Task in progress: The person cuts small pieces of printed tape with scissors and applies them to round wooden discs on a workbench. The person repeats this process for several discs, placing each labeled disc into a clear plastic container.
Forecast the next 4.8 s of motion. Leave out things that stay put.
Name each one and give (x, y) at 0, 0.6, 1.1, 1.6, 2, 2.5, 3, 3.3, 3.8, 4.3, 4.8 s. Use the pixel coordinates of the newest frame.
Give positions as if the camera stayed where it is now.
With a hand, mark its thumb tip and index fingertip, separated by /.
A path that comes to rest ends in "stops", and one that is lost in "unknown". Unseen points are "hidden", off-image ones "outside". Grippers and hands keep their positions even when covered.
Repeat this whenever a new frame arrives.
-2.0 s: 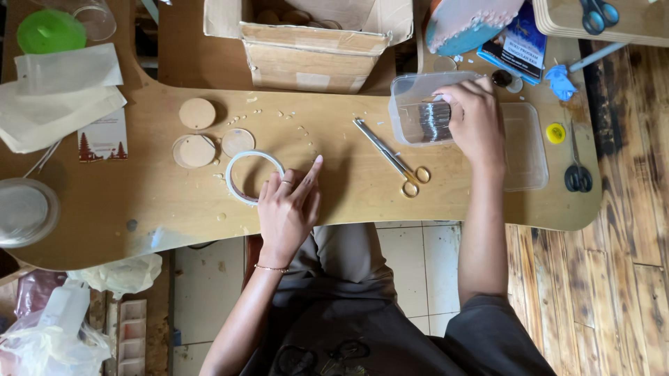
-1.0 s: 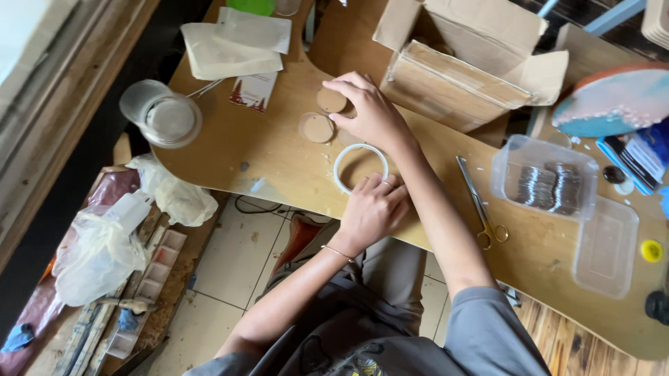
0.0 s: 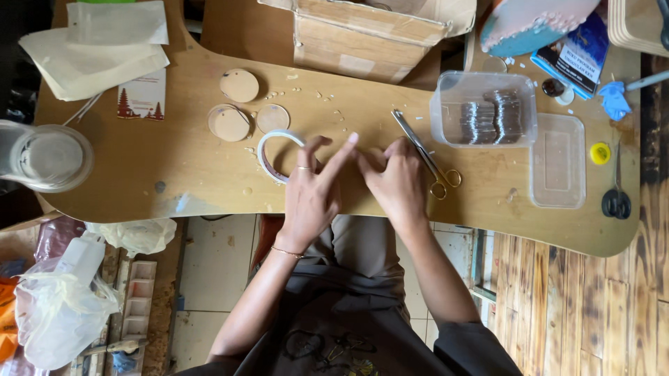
white tape roll: (283, 157) (321, 173) (329, 180) (341, 180) (337, 180) (332, 182) (329, 192) (330, 202) (330, 207) (335, 214) (335, 223)
gold-handled scissors: (426, 157) (426, 157) (426, 157) (426, 157) (429, 155) (431, 156) (434, 165) (419, 205) (410, 210) (410, 207) (433, 166)
small white tape piece: hidden hidden hidden hidden hidden hidden hidden hidden hidden (348, 187) (339, 161)
left hand: (328, 171)/(353, 139) (347, 214)/(298, 151) (346, 207)/(346, 161) (347, 201)/(354, 173) (341, 203)/(347, 170) (340, 203)/(350, 169) (338, 206)/(346, 173) (335, 213)/(347, 181) (336, 219)/(351, 184) (340, 229)/(354, 184) (337, 227)/(333, 151)
right hand: (355, 156)/(387, 157) (346, 187)/(348, 157) (348, 181)/(346, 178) (355, 175)/(366, 158) (443, 189)/(447, 170) (437, 192)/(447, 184) (447, 205)/(450, 184) (454, 233)/(439, 208) (440, 227)/(423, 213) (435, 224)/(433, 232) (447, 199)/(450, 186)

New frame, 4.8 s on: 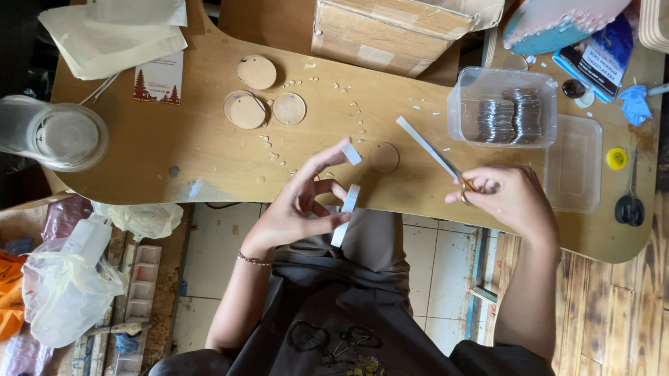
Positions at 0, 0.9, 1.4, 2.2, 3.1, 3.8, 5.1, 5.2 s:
white tape roll: (345, 216) (350, 225) (355, 235) (340, 203) (321, 139) stops
gold-handled scissors: (443, 163) (442, 145) (439, 140) stops
small white tape piece: (351, 154) (372, 165) (386, 179) (427, 158) (385, 147) stops
left hand: (347, 220)/(346, 143) (350, 226)/(363, 154) (359, 238)/(382, 167) (350, 217)/(371, 171) (354, 166)/(375, 162) (352, 164)/(375, 161) stops
right hand: (456, 196)/(460, 183) (460, 178)/(457, 164) (401, 187)/(401, 195) (438, 164)/(443, 162) (396, 149)/(392, 156) (399, 153)/(396, 160) stops

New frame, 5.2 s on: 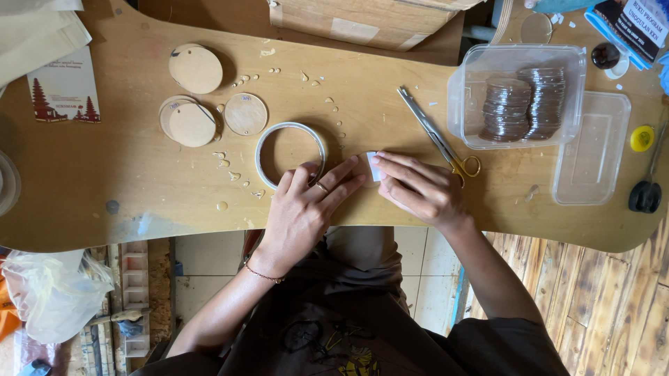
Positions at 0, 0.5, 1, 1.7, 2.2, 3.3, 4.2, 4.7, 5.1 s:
round wooden disc: (369, 168) (369, 168) (369, 168) (369, 168) (369, 168) (369, 168) (375, 173) (399, 184) (414, 190)
right hand: (386, 171)/(385, 181) (384, 173)/(382, 179) (385, 170)/(380, 177) (380, 170)/(379, 178) (392, 198)/(380, 189) (401, 189)/(382, 166) (374, 190)/(389, 161) (404, 197)/(409, 212) (421, 207)/(422, 222)

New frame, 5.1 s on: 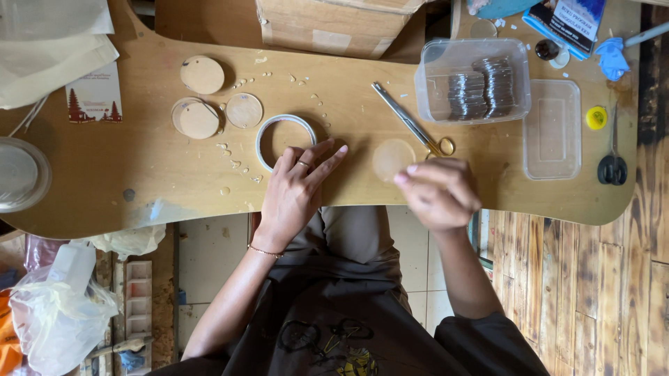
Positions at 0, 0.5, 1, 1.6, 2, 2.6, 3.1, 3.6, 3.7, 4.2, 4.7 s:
white tape roll: (286, 143) (286, 143) (286, 143) (285, 147) (326, 167) (334, 176) (335, 177) (335, 178) (336, 178) (333, 177) (334, 187)
left hand: (312, 165)/(345, 150) (306, 174)/(342, 148) (309, 170)/(340, 148) (307, 166)/(329, 143) (330, 193)/(299, 152) (350, 208)/(323, 156) (352, 210)/(331, 163) (351, 207)/(343, 175) (353, 206)/(343, 174) (349, 203)/(341, 172) (345, 211)/(348, 176)
right hand: (399, 170)/(402, 185) (487, 64)/(476, 66) (464, 60)/(472, 70) (468, 46)/(456, 70) (343, 194)/(343, 168) (343, 193)/(347, 181) (349, 195)/(354, 185) (353, 187)/(354, 189) (351, 186)/(354, 189) (338, 225)/(334, 155) (334, 218)/(330, 152)

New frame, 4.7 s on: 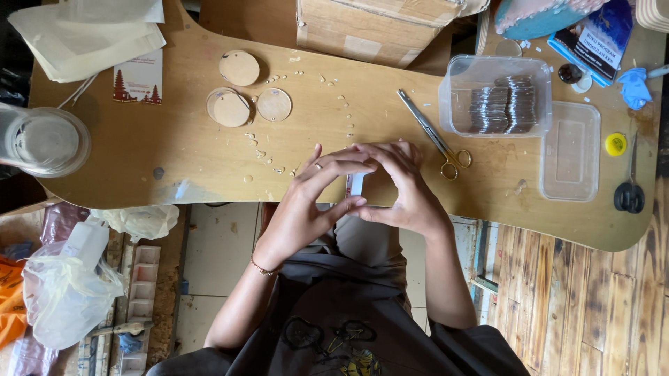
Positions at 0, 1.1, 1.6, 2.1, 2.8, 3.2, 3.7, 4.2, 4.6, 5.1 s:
white tape roll: (355, 182) (358, 181) (356, 181) (358, 182) (360, 186) (358, 198) (344, 182) (293, 149) (285, 143) (285, 143)
gold-handled scissors: (434, 136) (440, 144) (444, 194) (431, 190) (427, 194) (427, 191) (441, 155) (434, 147) stops
small white tape piece: hidden hidden hidden hidden hidden (372, 168) (341, 144) (205, 106) (200, 33) (155, 7)
left hand: (367, 203)/(374, 169) (372, 200)/(375, 159) (369, 196)/(373, 159) (370, 198)/(378, 164) (371, 207)/(377, 167) (366, 216)/(376, 167) (345, 201)/(341, 140) (270, 172)/(205, 113) (250, 109)/(199, 51) (222, 66)/(150, 3)
right hand: (352, 212)/(355, 147) (454, 179)/(458, 171) (477, 232)/(462, 195) (462, 216)/(448, 189) (463, 208)/(453, 213) (462, 217)/(446, 191) (458, 185)/(468, 169) (465, 171)/(458, 156) (467, 172)/(457, 155) (459, 174)/(458, 158)

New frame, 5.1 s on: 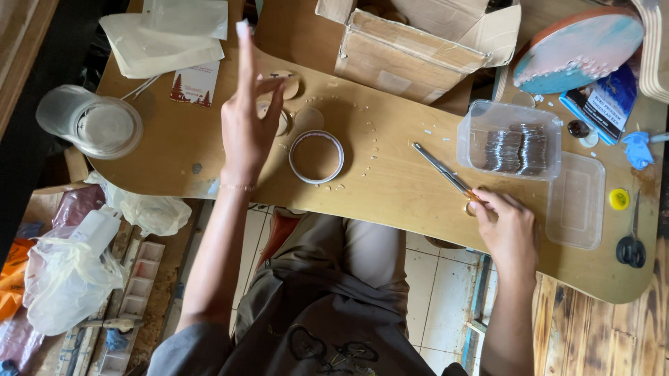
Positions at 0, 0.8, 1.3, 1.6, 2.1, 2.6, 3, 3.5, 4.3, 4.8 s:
gold-handled scissors: (453, 178) (474, 164) stops
round wooden disc: (283, 85) (393, 197) (395, 243) (376, 222) (397, 188) (398, 195) (399, 195) (399, 197) (398, 199) (394, 203)
small white tape piece: (243, 29) (379, 134) (414, 187) (431, 198) (399, 192) (397, 195) (397, 195) (395, 197) (393, 199) (391, 205)
left hand: (282, 82)/(244, 26) (399, 201)/(370, 132) (394, 249)/(411, 177) (373, 223)/(391, 180) (391, 186)/(397, 164) (396, 187)/(405, 171) (396, 189)/(404, 174) (405, 193)/(409, 181) (391, 189)/(395, 178) (395, 190)/(388, 161)
right hand: (474, 206)/(474, 192) (408, 200)/(416, 181) (419, 195)/(417, 197) (440, 206)/(438, 209) (403, 199)/(397, 200) (402, 203)/(398, 204) (402, 202)/(399, 203) (398, 202)/(397, 205) (395, 205)/(403, 198) (392, 214)/(397, 201)

